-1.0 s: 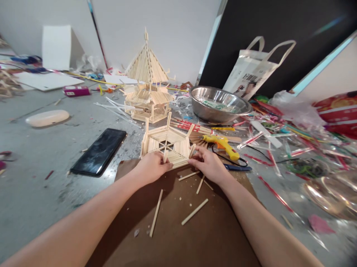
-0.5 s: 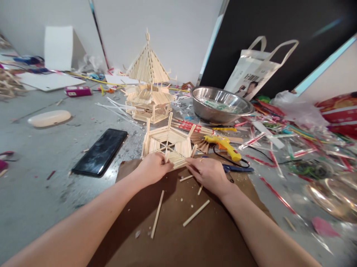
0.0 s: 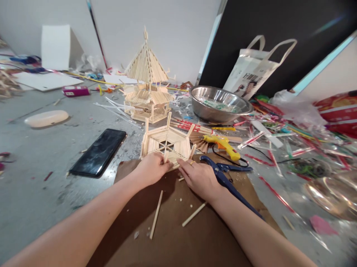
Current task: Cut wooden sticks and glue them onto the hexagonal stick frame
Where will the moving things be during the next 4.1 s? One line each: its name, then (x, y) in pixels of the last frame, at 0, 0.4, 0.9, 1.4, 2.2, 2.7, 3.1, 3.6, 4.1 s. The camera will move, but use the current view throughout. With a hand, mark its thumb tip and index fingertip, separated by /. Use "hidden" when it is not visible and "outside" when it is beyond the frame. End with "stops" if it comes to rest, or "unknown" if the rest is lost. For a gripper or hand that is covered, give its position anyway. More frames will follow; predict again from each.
left hand: (172, 163)/(168, 169) (172, 163)/(169, 170) (171, 165)/(168, 171) (171, 165)/(168, 171) (168, 174)/(167, 171) (167, 170)/(164, 173) (165, 171)/(166, 172) (171, 169)/(169, 169) (169, 167)/(166, 169)
right hand: (182, 170)/(177, 159) (183, 171)/(177, 160) (182, 170)/(176, 160) (182, 169)/(177, 161) (181, 168)/(177, 163) (182, 169)/(174, 161) (182, 169)/(175, 160) (182, 169)/(174, 160) (191, 166)/(190, 165)

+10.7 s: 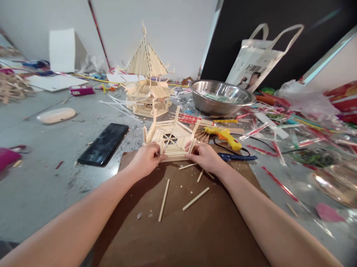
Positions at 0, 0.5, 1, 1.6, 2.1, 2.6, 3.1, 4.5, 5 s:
right hand: (186, 156)/(186, 154) (186, 155)/(186, 154) (186, 155)/(186, 155) (186, 155)/(185, 155) (186, 155)/(185, 155) (186, 156)/(185, 155) (186, 156)/(185, 155) (196, 154)/(191, 143) (210, 144)/(214, 152)

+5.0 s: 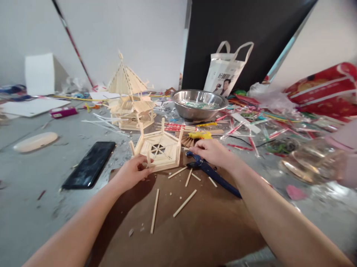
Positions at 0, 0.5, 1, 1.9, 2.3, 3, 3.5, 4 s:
left hand: (152, 169)/(153, 163) (154, 167)/(154, 164) (153, 167)/(155, 163) (145, 171)/(148, 165) (145, 172)/(148, 165) (152, 172)/(147, 169) (151, 171)/(149, 168) (150, 172)/(151, 167)
right hand: (191, 149)/(196, 155) (182, 163)/(179, 154) (175, 161)/(175, 161) (176, 161)/(175, 158) (184, 155)/(181, 149) (228, 157)/(231, 158) (228, 145)/(228, 149) (207, 137)/(208, 138)

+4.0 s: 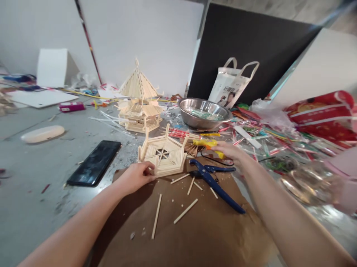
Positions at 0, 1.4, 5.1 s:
yellow hot glue gun: (209, 145) (188, 168) (185, 169)
right hand: (210, 147)/(211, 148) (183, 174)/(185, 180) (182, 176)/(181, 177)

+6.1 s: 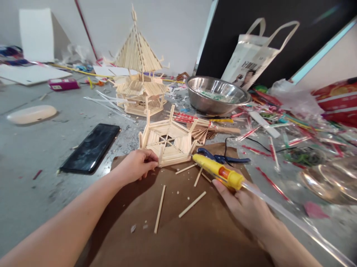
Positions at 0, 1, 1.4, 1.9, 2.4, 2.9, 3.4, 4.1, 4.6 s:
yellow hot glue gun: (219, 171) (211, 177) (214, 179) (211, 176) (212, 177) (211, 176) (215, 179) (220, 176) hidden

